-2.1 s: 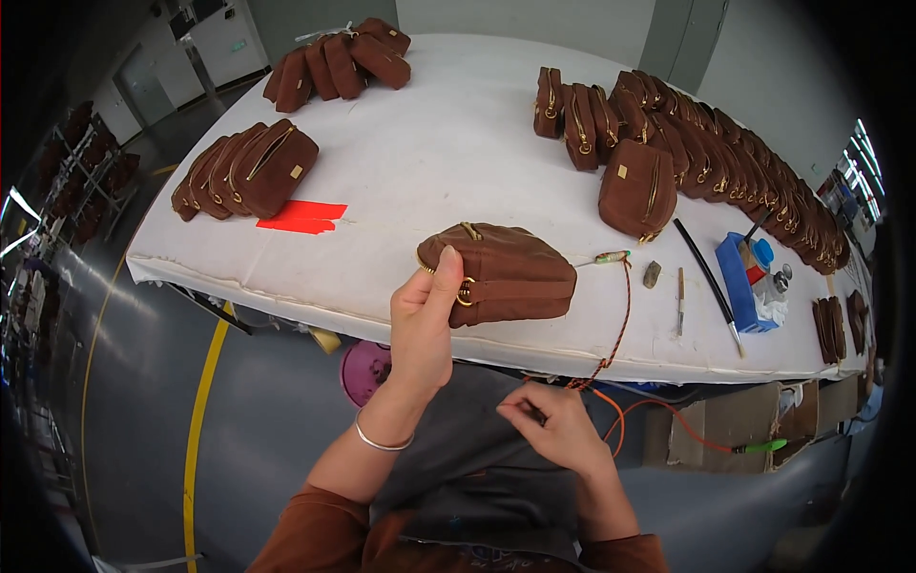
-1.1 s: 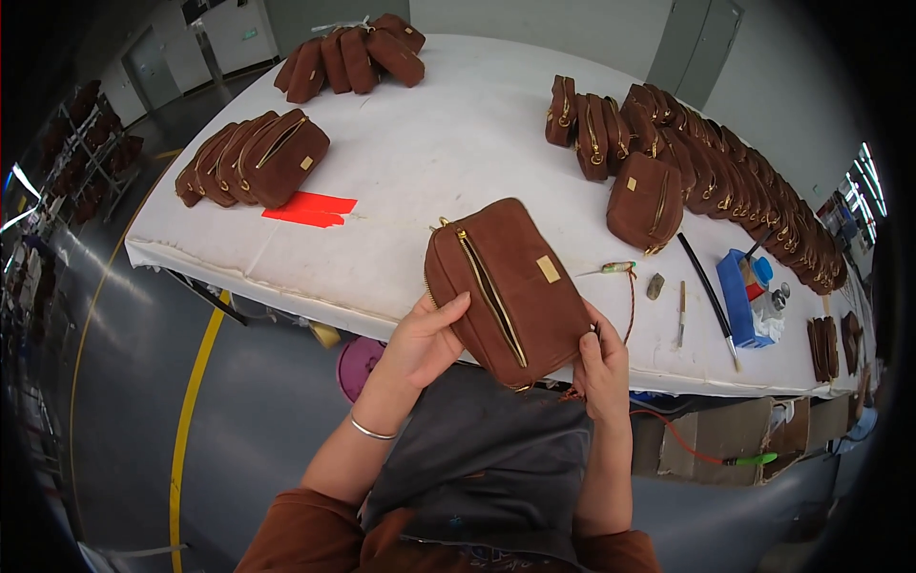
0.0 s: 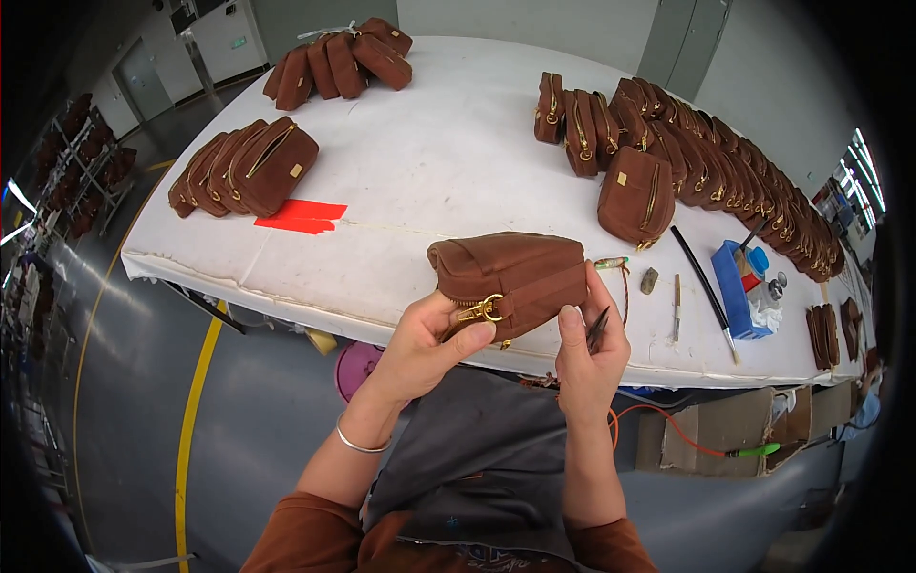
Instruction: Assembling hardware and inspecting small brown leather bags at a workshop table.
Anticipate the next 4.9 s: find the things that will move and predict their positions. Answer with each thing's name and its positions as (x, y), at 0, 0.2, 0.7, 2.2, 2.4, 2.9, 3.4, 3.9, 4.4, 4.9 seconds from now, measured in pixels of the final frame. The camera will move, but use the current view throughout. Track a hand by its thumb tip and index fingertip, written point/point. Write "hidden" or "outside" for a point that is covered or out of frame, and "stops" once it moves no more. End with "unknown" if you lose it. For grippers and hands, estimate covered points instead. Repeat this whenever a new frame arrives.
brown leather zip bag: (510, 284) (511, 289) (509, 294) (505, 317) (504, 322) (502, 322) (501, 330) (497, 328) (496, 319) (474, 298)
metal thread snips: (597, 329) (596, 337) (595, 345) (592, 372) (585, 384) (580, 390) (610, 381) (571, 372) (551, 362) (561, 327)
left hand: (489, 326)/(499, 286) (491, 340)/(500, 294) (490, 354)/(505, 321) (476, 344)/(493, 333) (474, 345)/(489, 335) (470, 342)/(483, 331) (508, 367)/(514, 351) (522, 377)/(528, 364) (517, 380)/(522, 365) (469, 322)/(474, 308)
right hand: (560, 310)/(584, 269) (561, 315)/(583, 277) (557, 322)/(580, 289) (557, 344)/(577, 311) (551, 354)/(575, 319) (549, 360)/(574, 326) (561, 361)/(571, 346) (546, 373)/(553, 354) (552, 374)/(554, 347) (562, 280)/(576, 275)

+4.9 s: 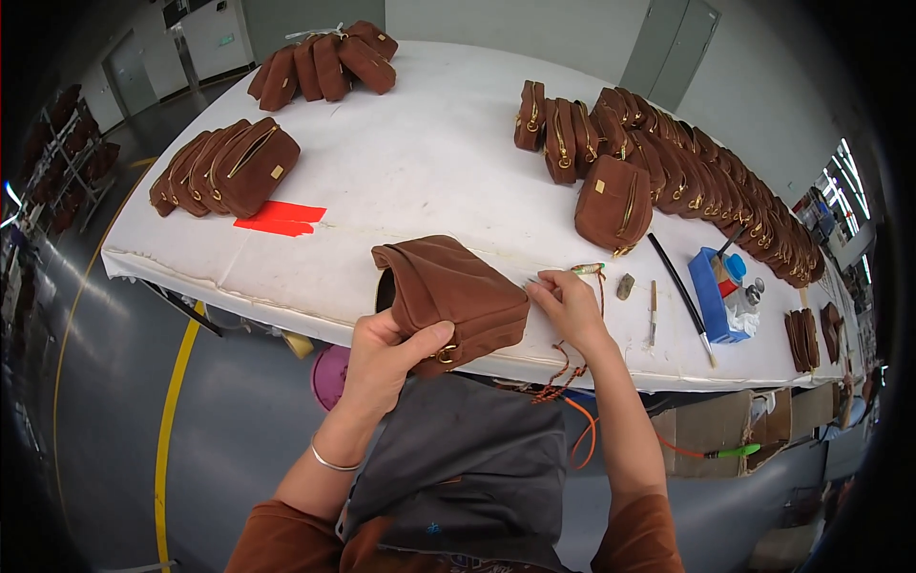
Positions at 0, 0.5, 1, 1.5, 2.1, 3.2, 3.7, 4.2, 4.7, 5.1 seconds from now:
brown leather zip bag: (451, 301) (444, 278) (444, 278) (437, 277) stops
metal thread snips: (533, 328) (538, 292) stops
corded thread burner with green cap: (587, 269) (581, 252) (582, 261) (519, 273) (489, 257) (509, 261) (499, 266) (513, 267) (509, 271) (531, 264)
left hand: (445, 325)/(450, 311) (465, 307)/(473, 307) (467, 307)/(474, 305) (459, 307)/(463, 292) (461, 311)/(466, 290) (462, 320)/(466, 301) (462, 320)/(467, 301) (463, 323)/(468, 305) stops
right hand: (539, 285)/(552, 280) (589, 267)/(597, 251) (562, 270)/(567, 263) (493, 296)/(505, 287) (476, 300)/(489, 285) (480, 307)/(493, 299) (478, 307)/(492, 300) (481, 309)/(493, 301) (478, 310)/(490, 304) (501, 296)/(509, 288)

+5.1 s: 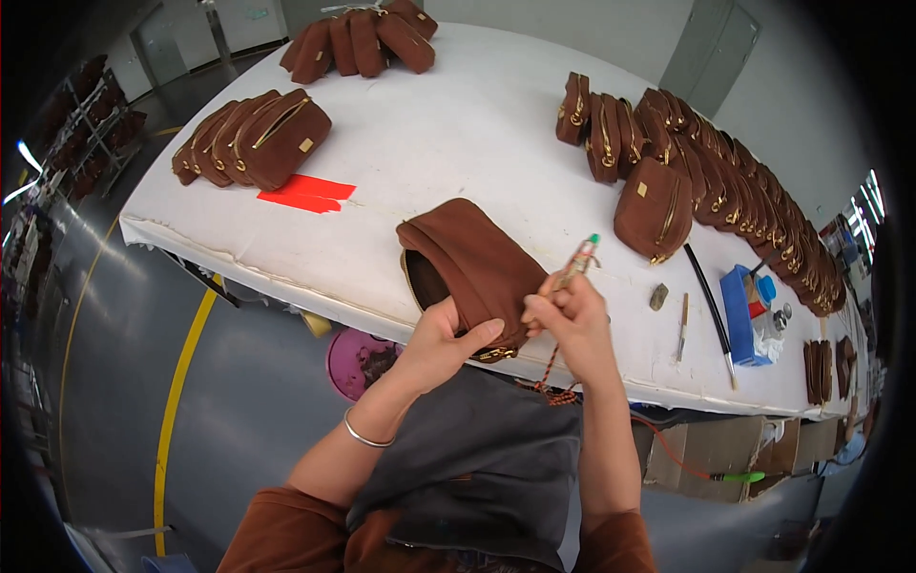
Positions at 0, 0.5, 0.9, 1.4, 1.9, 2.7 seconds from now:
brown leather zip bag: (471, 275) (485, 284) (481, 340) (484, 342) (435, 340) (476, 286)
metal thread snips: (589, 302) (589, 302) (589, 302) (589, 302) (589, 302) (602, 288)
corded thread burner with green cap: (575, 266) (636, 282) stops
left hand: (500, 325)/(503, 300) (520, 355)/(507, 300) (443, 323)/(456, 288) (450, 342)/(459, 297) (334, 288)/(376, 264) (468, 307)/(475, 281)
right hand: (539, 296)/(547, 288) (593, 293)/(599, 275) (519, 347)/(537, 291) (534, 362)/(554, 307) (627, 319)/(629, 301) (606, 287)/(604, 284)

